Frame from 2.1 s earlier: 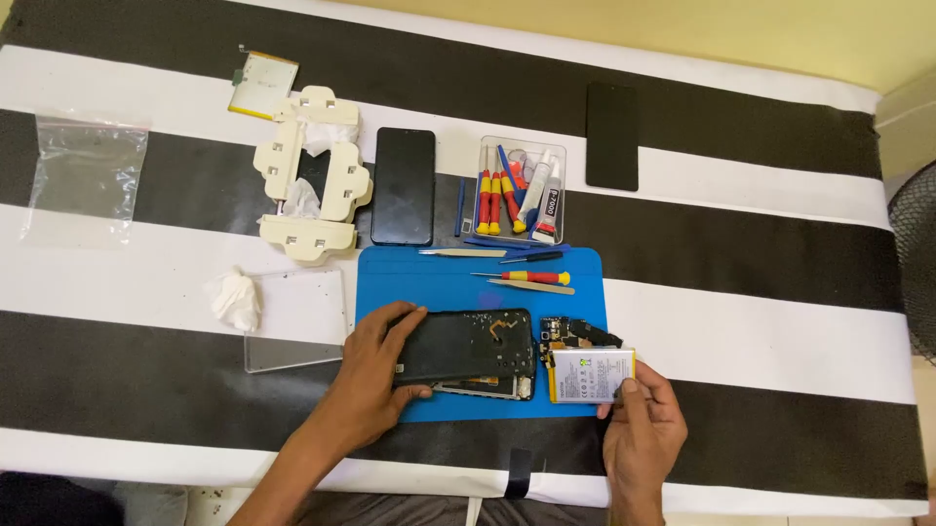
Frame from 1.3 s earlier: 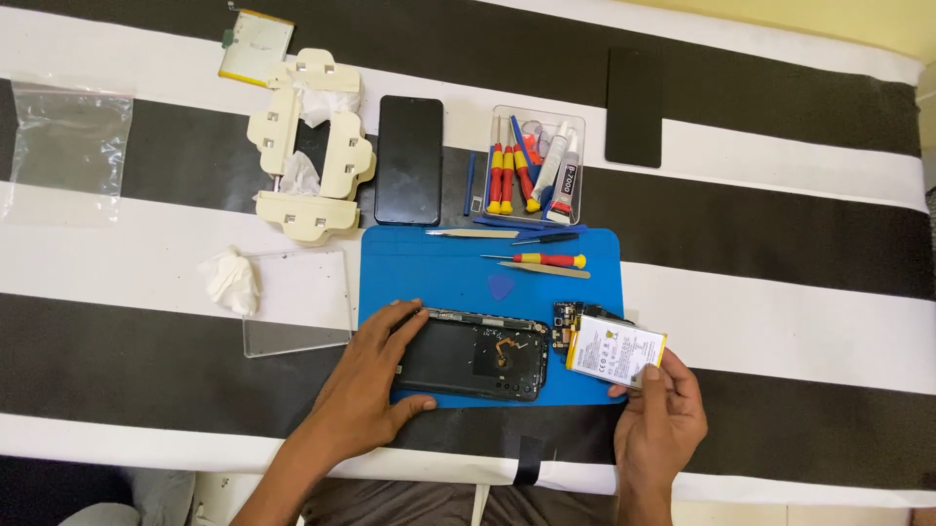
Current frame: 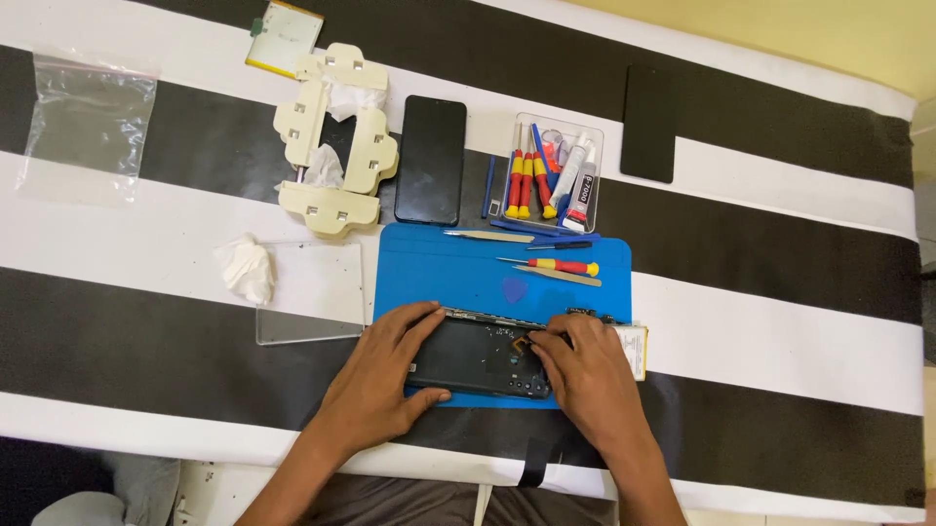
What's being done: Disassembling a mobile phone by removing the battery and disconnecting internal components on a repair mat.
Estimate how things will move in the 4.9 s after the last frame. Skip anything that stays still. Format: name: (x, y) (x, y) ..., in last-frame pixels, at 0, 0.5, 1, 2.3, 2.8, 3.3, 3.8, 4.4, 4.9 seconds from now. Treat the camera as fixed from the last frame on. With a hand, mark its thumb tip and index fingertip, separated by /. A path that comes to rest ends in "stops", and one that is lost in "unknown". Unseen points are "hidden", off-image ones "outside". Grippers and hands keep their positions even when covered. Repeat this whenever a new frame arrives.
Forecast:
black phone back cover: (477, 358) (477, 360) (468, 370) (425, 353) (383, 301) (369, 285) (365, 298) (416, 288) (427, 306)
small sensor with flex cable: (522, 345) (544, 346) hidden hidden hidden hidden (526, 302) stops
crumpled white tissue: (246, 270) (246, 270) (246, 270) (246, 270) (246, 270) (237, 264) (210, 264) (222, 274) (228, 272)
left hand: (449, 393)/(443, 312) (447, 394)/(444, 313) (440, 406)/(434, 321) (397, 399)/(375, 307) (340, 357)/(289, 267) (234, 295)/(230, 269) (183, 304)/(192, 288) (199, 313)/(192, 293) (301, 319)/(318, 297)
right hand: (536, 350)/(532, 331) (550, 353)/(544, 361) (575, 334)/(571, 326) (469, 410)/(498, 288) (425, 337)/(446, 245) (398, 343)/(412, 248) (404, 352)/(403, 290) (455, 351)/(524, 255) (472, 365)/(537, 261)

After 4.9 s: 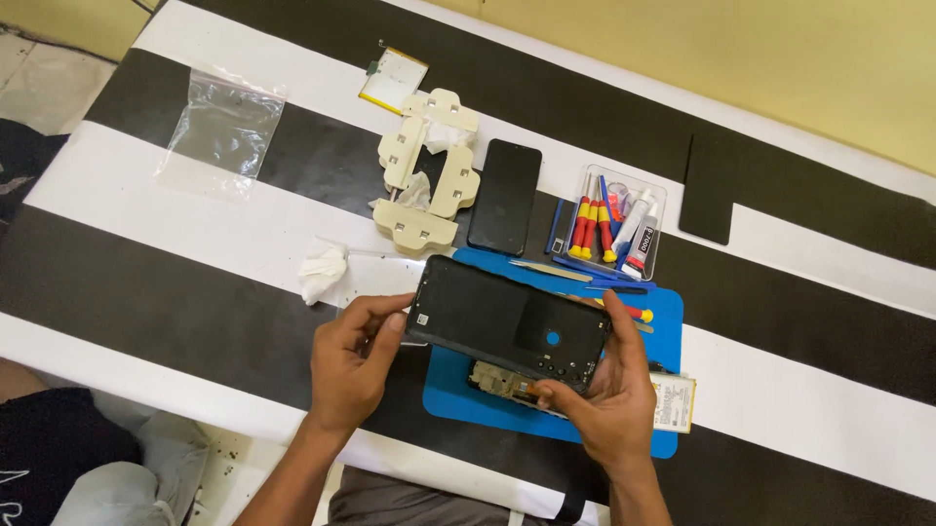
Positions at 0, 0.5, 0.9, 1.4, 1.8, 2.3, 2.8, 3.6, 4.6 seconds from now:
black phone back cover: (507, 323) (515, 345) (519, 340) (547, 426) (442, 349) (432, 339) (434, 339) (461, 339) (460, 327)
open phone chassis: (515, 387) (515, 387) (515, 387) (515, 387) (515, 387) (545, 373) (548, 382) (596, 408) (540, 382)
left hand: (398, 318)/(412, 301) (413, 315)/(428, 307) (424, 318)/(429, 308) (504, 473)/(504, 435) (407, 391)/(410, 384) (401, 384)/(404, 377) (404, 383)/(407, 376) (438, 382)/(421, 343) (474, 413)/(497, 379)
right hand: (542, 383)/(610, 296) (534, 413)/(620, 318) (540, 402)/(615, 313) (613, 427)/(623, 385) (557, 411)/(561, 349) (554, 417)/(555, 341) (558, 434)/(558, 355) (575, 469)/(610, 386) (518, 438)/(573, 383)

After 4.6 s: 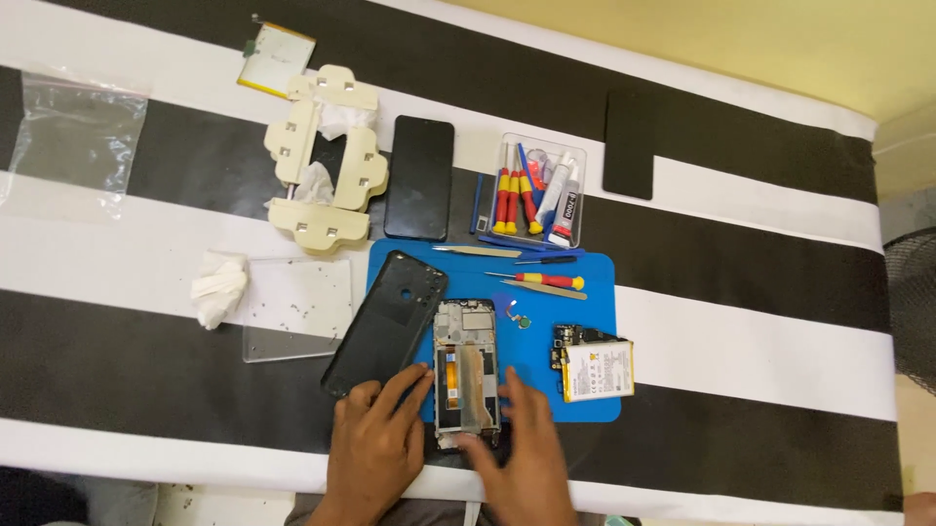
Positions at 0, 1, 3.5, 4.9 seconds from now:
white battery with printed label: (598, 371) (602, 386) (640, 305) (639, 303)
narrow black speaker module: (592, 335) (592, 335) (592, 335) (599, 310)
left hand: (412, 413)/(431, 373) (414, 408)/(429, 373) outside (434, 409)/(449, 393)
right hand: (459, 431)/(512, 364) (612, 398)/(611, 361) (657, 331)/(670, 318) (584, 383)/(593, 325)

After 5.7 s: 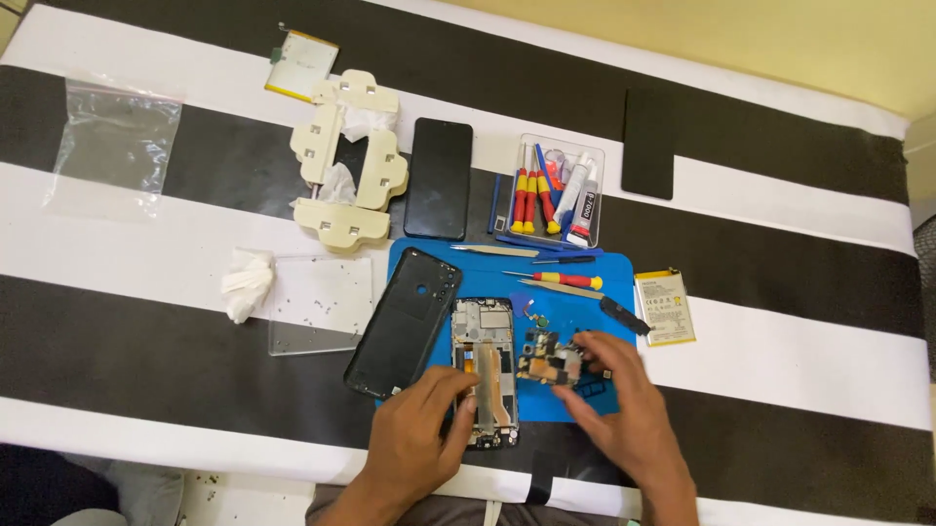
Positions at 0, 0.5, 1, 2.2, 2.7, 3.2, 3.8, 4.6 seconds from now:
phone motherboard: (550, 359) (519, 340) (503, 317) (519, 303) (508, 310) (535, 297) (517, 313) (492, 322)
left hand: (469, 399)/(475, 382) (476, 385)/(477, 348) (501, 410)/(493, 379) (466, 387)/(468, 360) (467, 387)/(467, 360) (473, 392)/(471, 356) stops
right hand: (559, 396)/(578, 335) (533, 372)/(544, 313) (519, 355)/(528, 303) (536, 344)/(559, 299) (524, 353)/(545, 307) (545, 337)/(574, 296) (527, 350)/(551, 309) (509, 361)/(526, 319)

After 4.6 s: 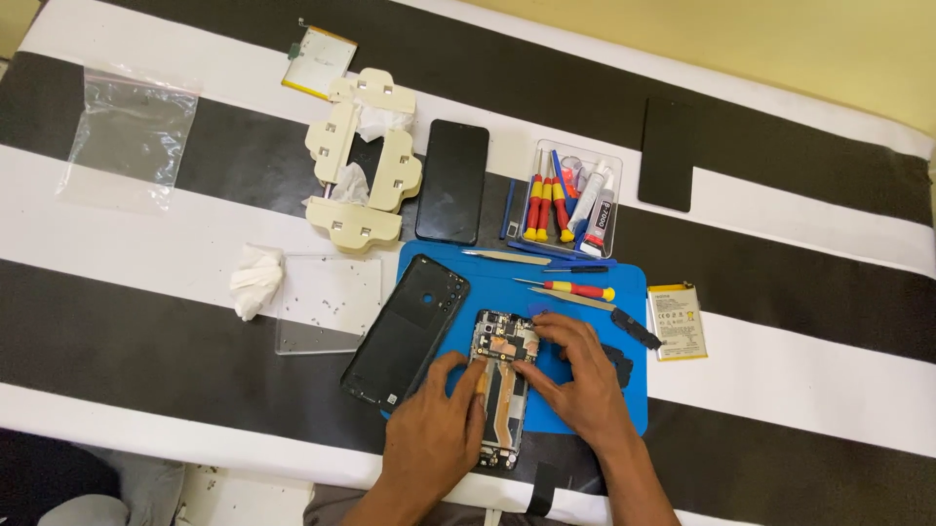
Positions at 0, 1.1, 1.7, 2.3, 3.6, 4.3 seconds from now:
phone motherboard: (506, 339) (504, 341) (497, 363) (552, 318) (508, 338) (508, 337)
left hand: (478, 399)/(483, 363) (478, 401)/(479, 366) (467, 387)/(459, 365) (478, 353)/(473, 328) (507, 360)/(503, 331) (500, 368)/(505, 337)
right hand: (517, 371)/(536, 329) (516, 375)/(535, 336) (504, 395)/(526, 368) (553, 350)/(588, 327) (518, 365)/(531, 341) (516, 362)/(528, 329)

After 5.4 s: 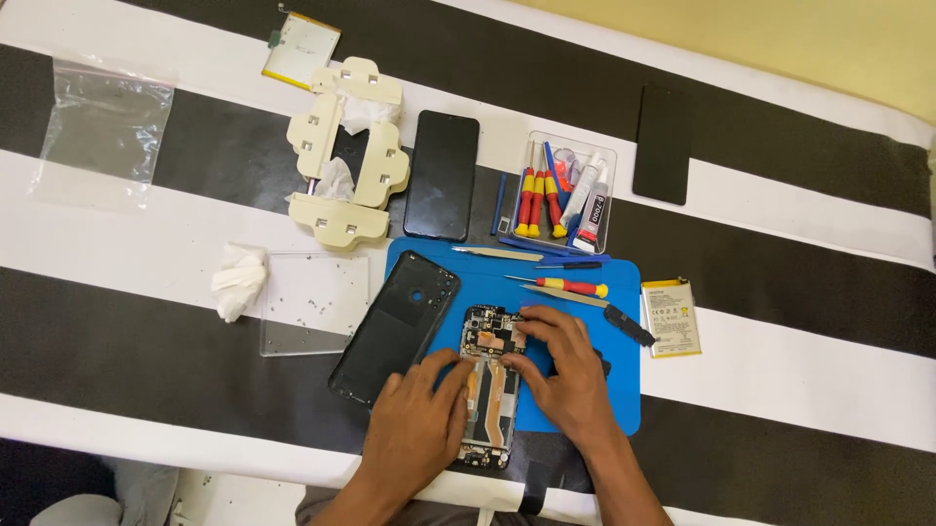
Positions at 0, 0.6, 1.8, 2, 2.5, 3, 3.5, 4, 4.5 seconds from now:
phone motherboard: (493, 333) (493, 338) (492, 339) (493, 340) (492, 341) (492, 341) (491, 339) (492, 342) (499, 354)
left hand: (462, 394)/(471, 362) (461, 393)/(473, 365) (461, 392)/(473, 362) (462, 392)/(472, 361) (464, 391)/(473, 361) (465, 392)/(474, 362) (465, 394)/(474, 363) (465, 394)/(465, 356) (496, 370)/(474, 333)
right hand: (505, 359)/(518, 323) (505, 360)/(517, 326) (504, 365)/(514, 320) (503, 365)/(513, 320) (492, 366)/(502, 315) (496, 364)/(509, 313) (496, 362)/(500, 321) (490, 366)/(507, 312) (501, 383)/(524, 327)

